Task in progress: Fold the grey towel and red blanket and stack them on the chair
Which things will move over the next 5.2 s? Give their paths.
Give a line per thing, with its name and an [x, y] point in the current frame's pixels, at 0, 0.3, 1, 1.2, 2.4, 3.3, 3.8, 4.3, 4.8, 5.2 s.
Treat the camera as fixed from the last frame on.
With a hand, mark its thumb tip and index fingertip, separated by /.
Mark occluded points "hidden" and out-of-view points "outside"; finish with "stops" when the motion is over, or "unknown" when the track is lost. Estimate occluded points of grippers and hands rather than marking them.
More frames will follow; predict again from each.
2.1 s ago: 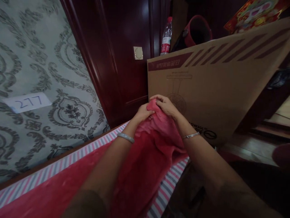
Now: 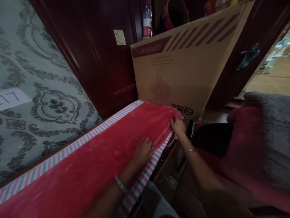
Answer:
red fleece blanket: [97, 163] [97, 164] [83, 176] [81, 180] [80, 183] [90, 171] [93, 164] [93, 163] [94, 161] [91, 164]
left hand: [152, 147]/[152, 148] [152, 146]/[153, 148] [143, 155]/[144, 156] [147, 170]/[148, 165] [143, 160]/[144, 162] [144, 164]/[145, 164] [143, 163]/[145, 162] [143, 163]/[145, 162] [144, 165]/[145, 164] [130, 159]/[134, 158]
right hand: [170, 120]/[173, 116] [173, 119]/[171, 114] [177, 121]/[176, 115] [177, 124]/[178, 119] [160, 143]/[155, 143] [174, 122]/[174, 118] [177, 116]/[179, 112] unknown

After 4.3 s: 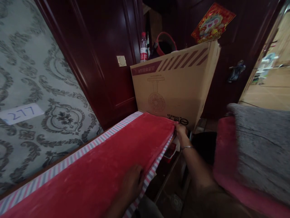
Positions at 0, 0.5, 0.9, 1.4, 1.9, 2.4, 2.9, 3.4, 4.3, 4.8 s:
red fleece blanket: [93, 173] [93, 172] [91, 174] [88, 174] [90, 177] [81, 198] [86, 195] [94, 194] [94, 197] [88, 206]
left hand: [142, 174]/[144, 173] [142, 176]/[143, 175] [128, 170]/[132, 169] [131, 183]/[136, 168] [132, 187]/[138, 171] [133, 189]/[139, 172] [125, 183]/[130, 174] outside/[82, 209] outside outside

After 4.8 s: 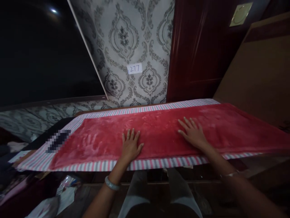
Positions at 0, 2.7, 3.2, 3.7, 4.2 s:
red fleece blanket: [152, 133] [151, 136] [155, 133] [157, 135] [175, 132]
left hand: [142, 143]/[139, 133] [61, 160]/[55, 167] [61, 155]/[59, 154] [80, 125]/[80, 122] [147, 149]/[151, 144]

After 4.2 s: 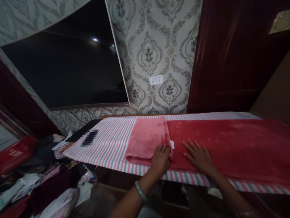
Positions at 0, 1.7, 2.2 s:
red fleece blanket: [199, 144] [202, 146] [194, 145]
left hand: [167, 157]/[172, 153] [173, 160]/[176, 156] [163, 166]/[166, 158]

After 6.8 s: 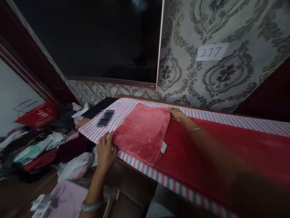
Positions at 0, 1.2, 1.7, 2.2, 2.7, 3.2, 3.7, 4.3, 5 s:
red fleece blanket: [204, 154] [222, 162] [226, 162] [225, 162] [226, 161] [226, 161] [224, 161] [224, 162] [222, 159]
left hand: [116, 145]/[115, 133] [156, 161]/[155, 149] [151, 148]/[150, 147] [147, 143]/[145, 145] [144, 141]/[141, 143] [142, 140]/[138, 142] [139, 139]/[136, 140] [157, 156]/[158, 154] [165, 125]/[163, 116]
right hand: [164, 108]/[166, 110] [172, 125]/[169, 121] [170, 145]/[164, 146] [163, 145]/[157, 145] [164, 145]/[159, 135] [162, 143]/[158, 140] [156, 151]/[149, 142] [157, 158]/[151, 151] [184, 150]/[176, 143]

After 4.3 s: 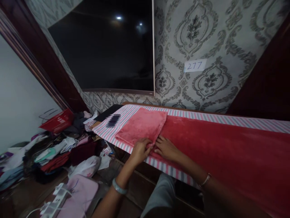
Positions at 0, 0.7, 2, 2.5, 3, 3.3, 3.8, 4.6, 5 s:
red fleece blanket: [205, 148] [206, 148] [181, 136] [181, 132] [180, 132] [191, 136] [190, 139] [194, 140] [195, 141]
left hand: [153, 145]/[154, 145] [160, 123]/[159, 117] unknown
right hand: [154, 150]/[150, 144] [175, 142]/[170, 137] outside outside outside outside outside outside outside/[277, 193]

